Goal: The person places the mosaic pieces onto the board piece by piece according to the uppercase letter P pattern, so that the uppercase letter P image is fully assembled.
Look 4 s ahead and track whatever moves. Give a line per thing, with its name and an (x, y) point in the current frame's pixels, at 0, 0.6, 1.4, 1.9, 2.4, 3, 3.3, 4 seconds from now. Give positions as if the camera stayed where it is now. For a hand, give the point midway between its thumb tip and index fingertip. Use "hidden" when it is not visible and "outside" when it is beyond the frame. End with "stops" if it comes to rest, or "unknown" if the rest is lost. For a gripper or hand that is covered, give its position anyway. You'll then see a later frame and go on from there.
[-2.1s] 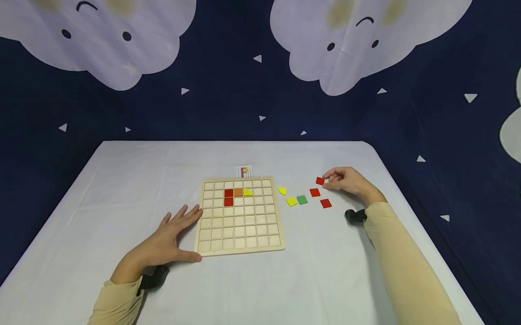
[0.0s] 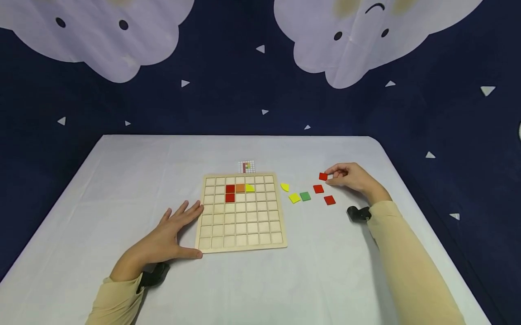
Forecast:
red square tile: (323, 176) (323, 176) (312, 175) (288, 182) (261, 191) (237, 202) (232, 206) (229, 206)
right hand: (328, 179) (327, 179) (316, 179) (294, 185) (267, 194) (244, 204) (238, 208) (234, 208)

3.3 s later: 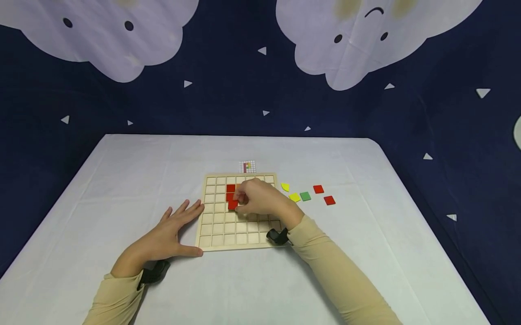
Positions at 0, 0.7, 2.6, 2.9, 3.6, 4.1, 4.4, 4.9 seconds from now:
right hand: (239, 207) (234, 207) (304, 188) (323, 192) (335, 200) stops

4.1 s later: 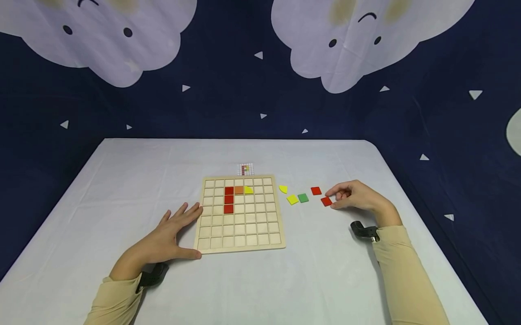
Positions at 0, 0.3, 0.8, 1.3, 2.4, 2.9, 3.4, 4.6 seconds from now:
red square tile: (326, 201) (326, 202) (324, 200) (318, 195) (265, 199) (246, 206) (234, 213) (228, 219)
right hand: (331, 202) (331, 203) (330, 204) (324, 199) (271, 202) (252, 209) (241, 217) (233, 222)

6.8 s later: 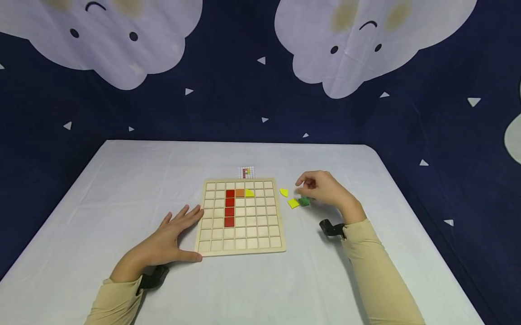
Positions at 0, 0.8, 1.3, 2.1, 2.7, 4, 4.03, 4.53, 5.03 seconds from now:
red square tile: hidden (316, 194) (316, 194) (315, 193) (316, 193) (291, 191) (289, 192) (259, 209) (239, 213)
right hand: (298, 191) (317, 196) (318, 197) (317, 196) (316, 196) (292, 196) (290, 197) (260, 213) (241, 218)

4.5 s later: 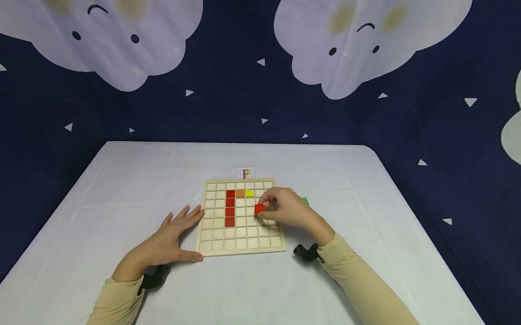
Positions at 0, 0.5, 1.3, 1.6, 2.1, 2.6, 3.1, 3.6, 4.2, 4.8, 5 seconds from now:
red square tile: (260, 209) (240, 213) (228, 226) (228, 229) stops
right hand: (260, 213) (241, 218) (229, 230) (230, 231) (231, 235) (231, 233) (251, 216) (279, 203) (304, 203) stops

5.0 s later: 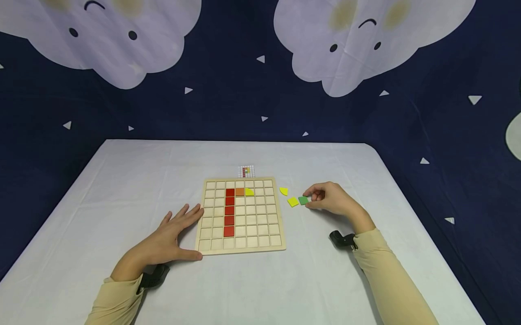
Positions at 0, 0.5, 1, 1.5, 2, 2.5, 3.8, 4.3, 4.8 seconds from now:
green square tile: (304, 200) (302, 201) (288, 195) (263, 199) (248, 206) (241, 209) stops
right hand: (307, 203) (305, 204) (291, 198) (266, 202) (251, 210) (244, 212) (243, 212) (260, 198) (281, 188)

